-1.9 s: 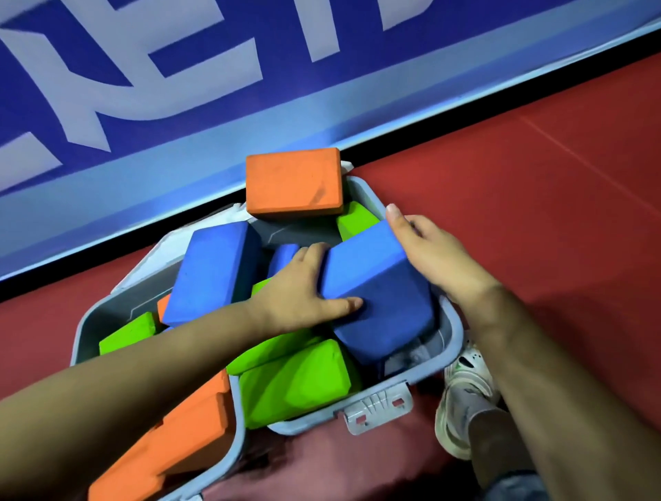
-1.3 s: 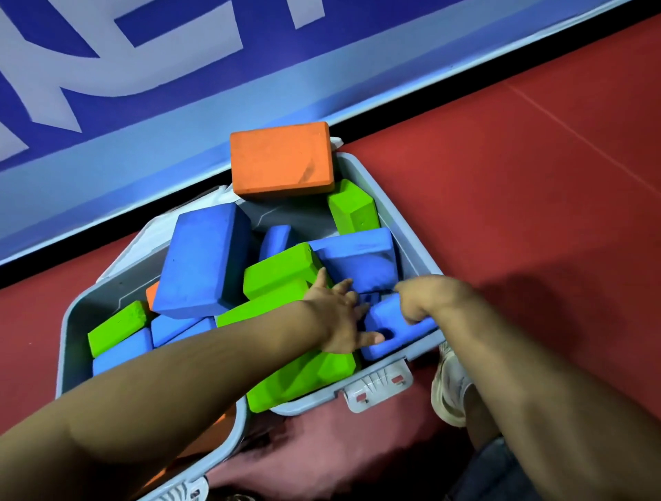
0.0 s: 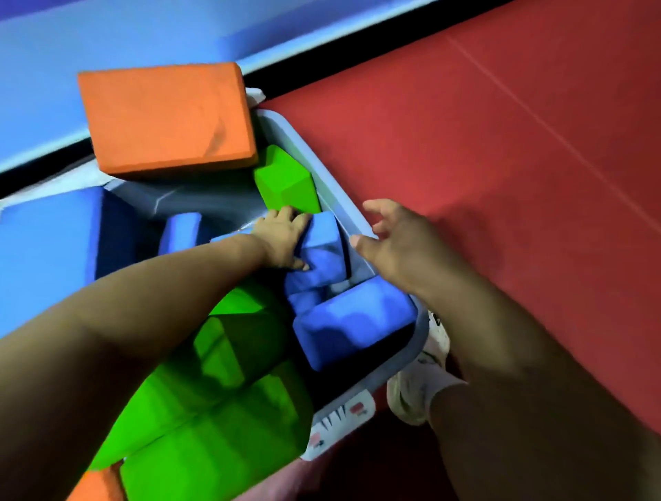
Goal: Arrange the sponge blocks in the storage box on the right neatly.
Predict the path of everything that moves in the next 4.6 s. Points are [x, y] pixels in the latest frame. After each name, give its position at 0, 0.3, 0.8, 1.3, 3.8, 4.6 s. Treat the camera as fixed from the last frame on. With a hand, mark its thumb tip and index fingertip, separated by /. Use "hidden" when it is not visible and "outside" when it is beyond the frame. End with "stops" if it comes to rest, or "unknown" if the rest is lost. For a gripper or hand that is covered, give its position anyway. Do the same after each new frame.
blue sponge block: [310, 250] [307, 253] [271, 177] [300, 215] [323, 278] [311, 281]
blue sponge block: [62, 253] [62, 253] [62, 253] [62, 253] [62, 253] [57, 285]
green sponge block: [286, 183] [286, 183] [286, 183] hidden [277, 201] [145, 253]
left hand: [307, 268]/[305, 212] [292, 274]/[306, 216] [226, 228]/[214, 141] [280, 271]/[239, 184] [270, 269]/[286, 262] [11, 319]/outside
right hand: [349, 231]/[359, 195] [331, 234]/[346, 195] [329, 177]/[370, 130] [331, 106]/[340, 125] [363, 281]/[333, 237] [238, 230]/[242, 183]

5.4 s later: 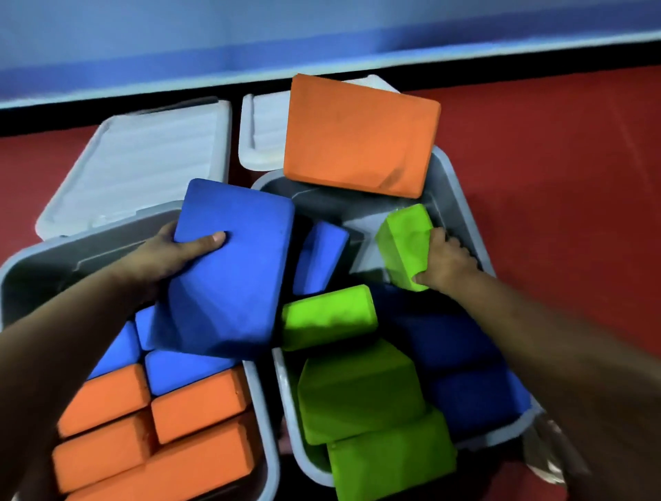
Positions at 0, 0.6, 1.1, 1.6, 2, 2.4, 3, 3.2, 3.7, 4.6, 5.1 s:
blue sponge block: [227, 269] [218, 206] [143, 195] [123, 200] [124, 175] [144, 185] [151, 199] [179, 245] [160, 260] [361, 180] [387, 188]
blue sponge block: [320, 258] [320, 258] [320, 258] [314, 266] [321, 264] [331, 262] [467, 182] [461, 296] [336, 368] [327, 383] [327, 383]
green sponge block: [407, 246] [388, 252] [376, 249] [376, 249] [376, 249] [376, 249] [376, 249] [376, 249] [376, 249] [376, 249] [433, 217]
orange sponge block: [360, 136] [360, 136] [360, 136] [360, 136] [360, 136] [360, 136] [360, 136] [365, 164] [393, 236] stops
left hand: [235, 233]/[224, 228] [198, 250]/[161, 183] [141, 252]/[98, 205] [133, 256]/[77, 214] [140, 230]/[73, 197] [157, 239]/[102, 209] [133, 221]/[90, 184] [131, 212]/[127, 181] [155, 217]/[102, 182] [369, 201]/[355, 136] [396, 257]/[384, 216]
right hand: [412, 280]/[437, 241] [419, 276]/[398, 227] [373, 232]/[367, 222] [335, 259]/[304, 239] [346, 270]/[321, 231] [375, 293]/[346, 242] [539, 171]/[550, 132] [580, 284]/[520, 290] [397, 323]/[407, 345] [414, 308]/[412, 295] [410, 286]/[405, 279]

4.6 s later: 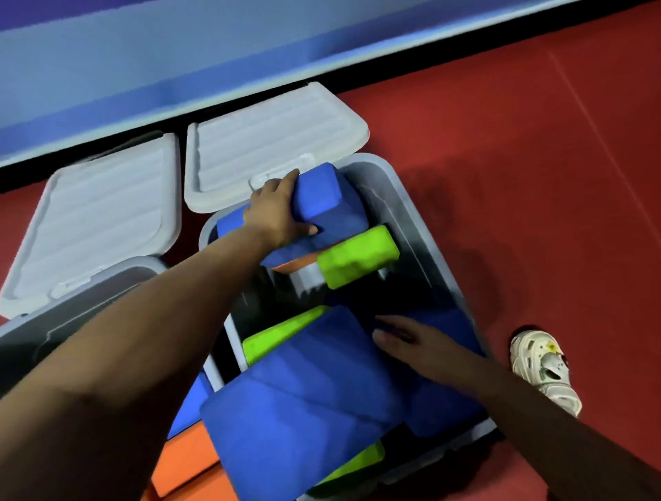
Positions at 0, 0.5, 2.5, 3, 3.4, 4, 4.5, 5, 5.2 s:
blue sponge block: [305, 212] [329, 215] stops
blue sponge block: [305, 405] [305, 405] [305, 405] [305, 405] [305, 405] [305, 405] [305, 405] [310, 438] [300, 384]
blue sponge block: hidden [364, 304] [346, 299] [360, 285] [368, 267] [387, 291] [390, 319] [371, 261] [371, 261]
green sponge block: [357, 256] [365, 252] [281, 282] [283, 296] [286, 296] [278, 304] [298, 328] [281, 338] [281, 338]
left hand: [317, 229]/[293, 165] [351, 281]/[336, 239] [261, 338]/[245, 286] [258, 353]/[242, 297] [268, 350]/[239, 288] [253, 346]/[241, 292] [311, 346]/[289, 306] [301, 428]/[296, 372] [271, 396]/[280, 332]
right hand: [370, 336]/[371, 317] [380, 295]/[377, 287] [353, 315]/[358, 290] [360, 307]/[374, 279] [367, 291]/[394, 255] [417, 309]/[399, 259] [380, 350]/[388, 294] [353, 343]/[369, 304] [342, 375]/[348, 295]

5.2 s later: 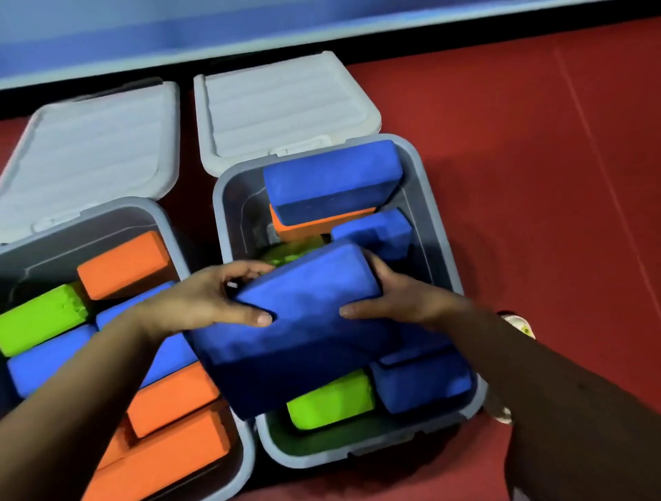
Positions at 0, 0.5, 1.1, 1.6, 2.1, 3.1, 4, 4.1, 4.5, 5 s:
blue sponge block: [294, 325] [458, 206] [400, 280] [398, 283] [399, 284] [405, 333] [399, 352] [407, 351] [411, 351] [418, 365]
green sponge block: [291, 251] [290, 266] [292, 278] stops
green sponge block: [330, 401] [330, 401] [330, 401] [339, 393] [336, 390] [328, 403] [312, 429] stops
green sponge block: hidden [323, 352] [328, 348] [317, 346] [317, 346] [314, 360] [316, 379] [316, 379] [301, 383] [311, 377]
left hand: [269, 328]/[278, 277] [323, 274]/[314, 260] [330, 411]/[328, 358] [301, 458]/[326, 389] [301, 454]/[319, 384] [303, 438]/[318, 379] [328, 368]/[317, 304] [331, 372]/[319, 310] [363, 387]/[352, 368] [342, 377]/[366, 371]
right hand: [338, 319]/[347, 250] [503, 237]/[490, 148] [421, 306]/[397, 255] [416, 308]/[383, 255] [418, 307]/[382, 254] [422, 357]/[397, 303] [401, 377]/[382, 320] [407, 376]/[390, 313] [412, 380]/[397, 307] [413, 394]/[406, 320]

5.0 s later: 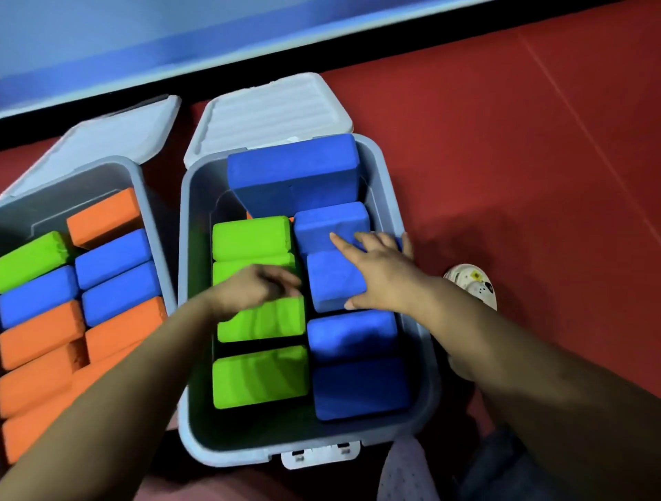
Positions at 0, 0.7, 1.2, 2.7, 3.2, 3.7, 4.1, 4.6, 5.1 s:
blue sponge block: [294, 174] [294, 174] [294, 174] [295, 177] [300, 238] [307, 351] [326, 374] [292, 367] [272, 365]
left hand: [277, 295]/[301, 288] [328, 250]/[315, 209] [331, 252]/[318, 214] [312, 199]/[290, 135] [267, 312]/[259, 230] [163, 383]/[193, 419] [193, 353]/[237, 374] [207, 334]/[241, 360] [173, 443]/[206, 386]
right hand: [342, 303]/[331, 227] [346, 290]/[337, 230] [378, 282]/[363, 227] [375, 241]/[380, 194] [328, 298]/[343, 175] outside/[340, 379] outside/[322, 410] [288, 468]/[250, 367] [256, 452]/[194, 363]

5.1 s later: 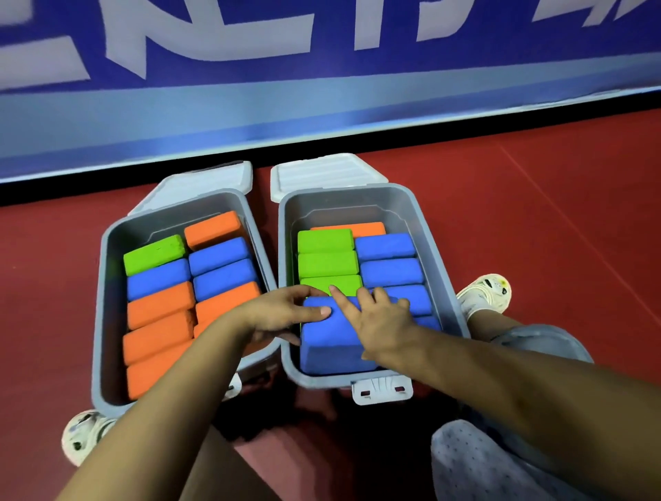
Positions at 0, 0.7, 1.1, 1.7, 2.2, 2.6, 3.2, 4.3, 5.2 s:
blue sponge block: [339, 335] [334, 339] [341, 334] [344, 338] [335, 341] [338, 349] [341, 360] [341, 346] [359, 264]
left hand: [331, 309]/[330, 301] [318, 314]/[306, 284] [338, 311]/[321, 283] [340, 329]/[327, 301] [324, 333]/[316, 298] [332, 346]/[324, 308] [335, 360]/[328, 321] [275, 323]/[295, 342] [314, 346]/[323, 363]
right hand: [359, 350]/[331, 278] [322, 322]/[337, 278] [346, 308]/[367, 288] [350, 358]/[366, 306] [330, 351]/[355, 299] [348, 349]/[359, 316] [344, 362]/[360, 329] [361, 361]/[334, 311] [379, 274]/[350, 210]

